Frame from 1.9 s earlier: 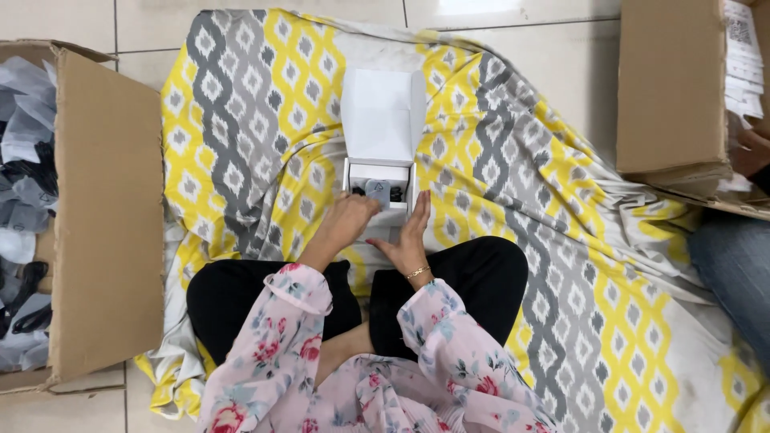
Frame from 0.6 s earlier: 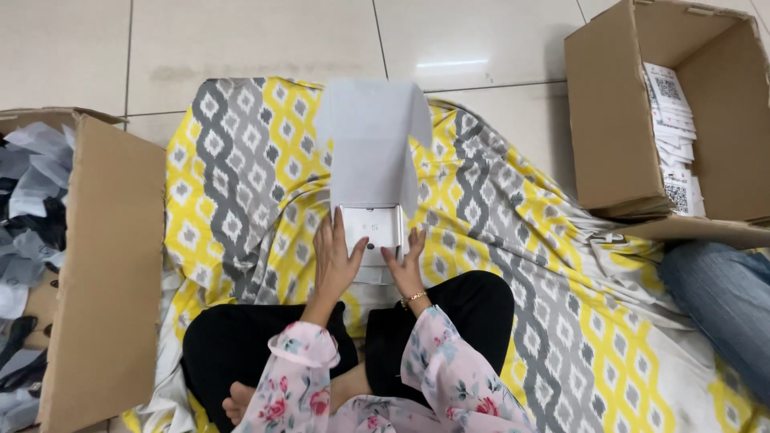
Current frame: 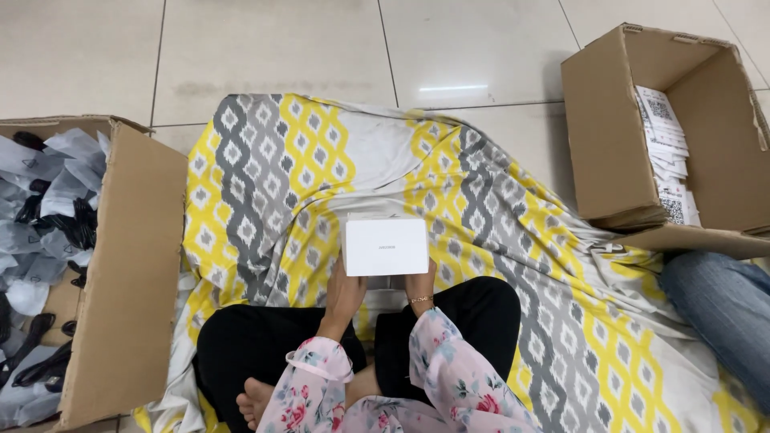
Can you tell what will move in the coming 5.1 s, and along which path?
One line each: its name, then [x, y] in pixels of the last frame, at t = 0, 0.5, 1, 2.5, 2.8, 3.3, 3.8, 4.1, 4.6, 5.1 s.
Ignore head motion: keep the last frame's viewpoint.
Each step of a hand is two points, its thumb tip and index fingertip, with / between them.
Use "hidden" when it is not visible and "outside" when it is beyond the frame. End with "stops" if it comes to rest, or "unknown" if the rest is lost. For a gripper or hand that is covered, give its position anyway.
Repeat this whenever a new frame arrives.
white product box with QR code picture: [386, 250] [390, 235] [383, 236] [620, 330] [585, 352] hidden hidden hidden hidden hidden
left hand: [361, 271]/[356, 252] [327, 275]/[326, 267] [370, 263]/[350, 255] [552, 319]/[609, 312] [526, 348]/[566, 332] [283, 311]/[279, 299] outside outside outside unknown
right hand: [409, 256]/[409, 254] [434, 276]/[438, 244] [399, 255]/[417, 242] [572, 369]/[649, 366] [534, 383]/[602, 378] [381, 313]/[401, 274] outside outside outside outside/[85, 423]

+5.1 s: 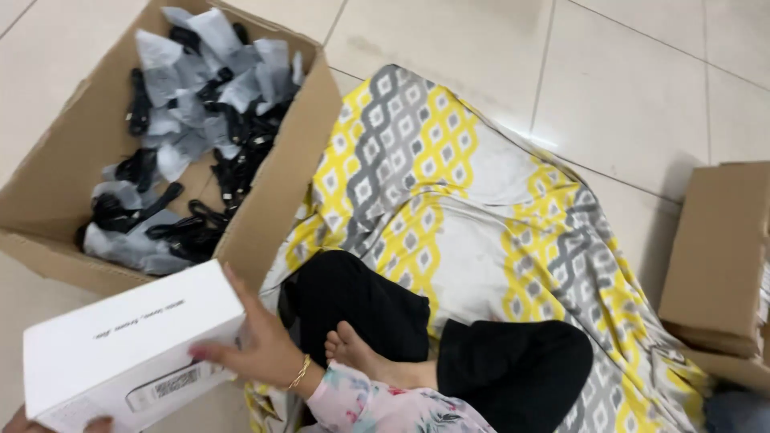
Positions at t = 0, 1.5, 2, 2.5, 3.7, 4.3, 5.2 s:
white product box with QR code picture: [135, 349] [474, 252] [489, 249] [480, 257] [457, 246] [460, 250] [470, 253]
right hand: [198, 360]/[229, 270] [457, 295]/[453, 288] [445, 294]/[464, 273] [444, 300]/[461, 267] [448, 293]/[456, 280] [437, 298]/[455, 277] [244, 255]/[262, 243]

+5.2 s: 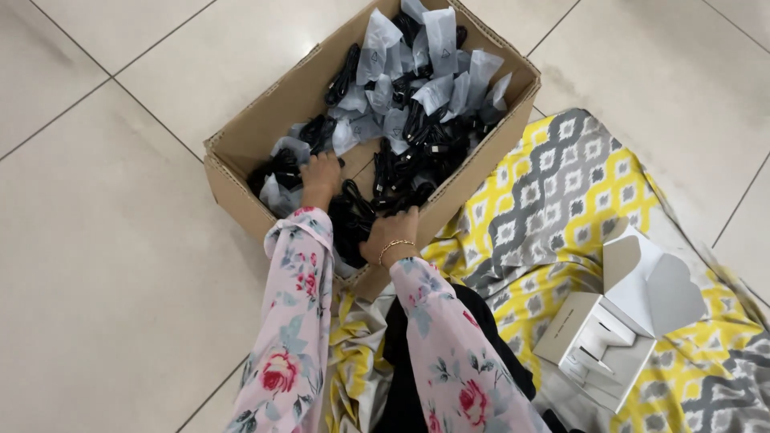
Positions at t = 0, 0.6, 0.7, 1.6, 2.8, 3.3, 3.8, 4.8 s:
white product box with QR code picture: [602, 346] [602, 346] [602, 346] [602, 346] [602, 346] [602, 346] [602, 346] [572, 322]
coiled black cable: hidden hidden hidden [515, 367] [592, 339] stops
charger in translucent plastic bag: hidden hidden hidden [523, 349] [583, 395] [586, 390] [553, 346] [566, 322]
left hand: [334, 178]/[330, 162] [349, 153]/[339, 147] [348, 152]/[339, 149] [543, 390]/[551, 382] [588, 377]/[582, 375] [583, 425]/[592, 372] [550, 372]/[551, 340] [554, 324]/[571, 303]
right hand: [365, 243]/[383, 237] [361, 233]/[370, 231] [357, 234]/[368, 231] [540, 364]/[529, 354] [610, 416]/[604, 404] [591, 400]/[592, 390] [573, 380]/[594, 360] [532, 353]/[583, 348]

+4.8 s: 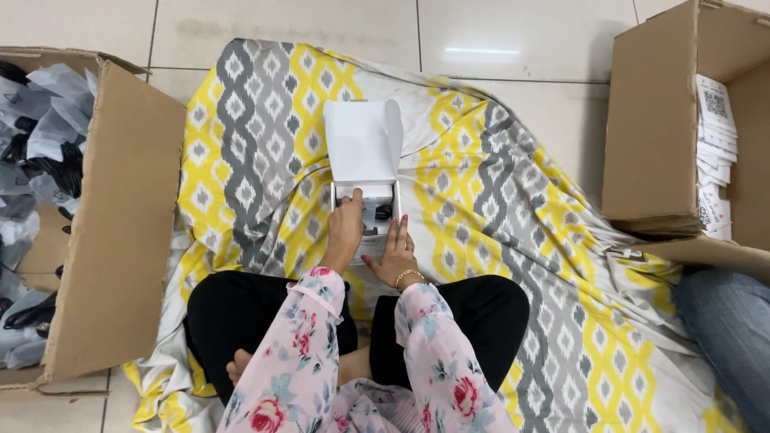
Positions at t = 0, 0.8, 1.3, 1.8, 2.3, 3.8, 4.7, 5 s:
white product box with QR code picture: [366, 212] [363, 215] [362, 216] [370, 205] [374, 208] [361, 229] [625, 380] [622, 378]
left hand: [361, 223]/[357, 196] [363, 200]/[356, 196] [353, 228]/[363, 198] [358, 170]/[334, 145] [360, 237]/[351, 217] [353, 258]/[335, 237] [559, 369]/[553, 327] [555, 374]/[552, 335]
right hand: [362, 259]/[397, 221] [360, 254]/[402, 217] [361, 259]/[397, 218] [362, 251]/[403, 210] [403, 221]/[407, 211] [370, 247]/[389, 231] [568, 384]/[576, 392] [557, 387]/[584, 406]

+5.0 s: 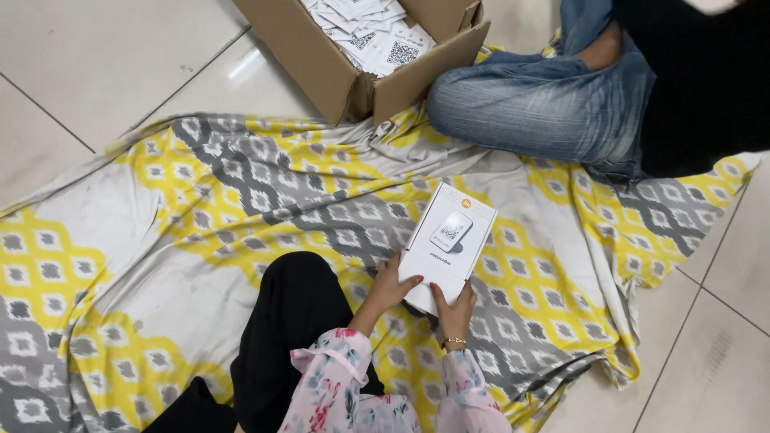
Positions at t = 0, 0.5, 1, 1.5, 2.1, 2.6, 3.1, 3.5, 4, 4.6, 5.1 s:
white product box with QR code picture: hidden hidden outside outside outside [164, 354] [163, 352] [172, 349] [111, 380] [164, 366] [184, 341]
left hand: [421, 280]/[400, 251] [371, 297]/[365, 277] outside outside outside [150, 344]/[145, 348] [152, 379]/[179, 362] [189, 372]/[191, 378] [164, 382]/[205, 360] [168, 403]/[210, 387] [205, 342]/[176, 318]
right hand: [433, 285]/[467, 276] [379, 284]/[404, 262] outside outside outside/[54, 391] [221, 323]/[232, 318] [218, 296]/[235, 287] [211, 316]/[224, 305] [254, 367]/[245, 366] [218, 381]/[216, 352] [239, 374]/[227, 350]

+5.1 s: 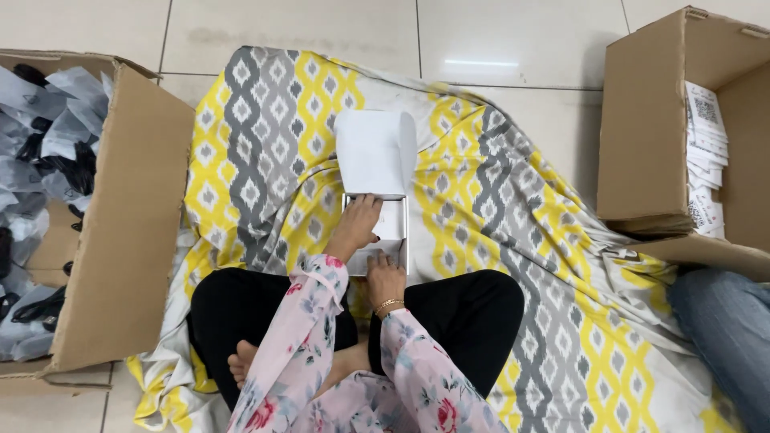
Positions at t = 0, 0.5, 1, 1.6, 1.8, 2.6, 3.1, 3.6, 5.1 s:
coiled black cable: hidden hidden hidden hidden hidden [74, 267] [384, 257] [386, 224] [386, 224]
charger in translucent plastic bag: hidden hidden hidden hidden hidden [58, 259] [423, 273] [399, 269] [347, 239]
left hand: [377, 239]/[379, 206] [377, 237]/[377, 234] [362, 234]/[349, 212] [100, 282]/[102, 278] [92, 278]/[89, 277] [72, 278]/[35, 269] [392, 256]/[370, 229] [396, 263]/[393, 259] [357, 256]/[345, 234]
right hand: [364, 280]/[372, 256] [361, 279]/[369, 264] [372, 258]/[368, 244] [78, 314]/[111, 289] [95, 309]/[128, 286] [145, 291]/[133, 278] [437, 279]/[430, 268] [410, 278]/[410, 263] [395, 262]/[398, 248]

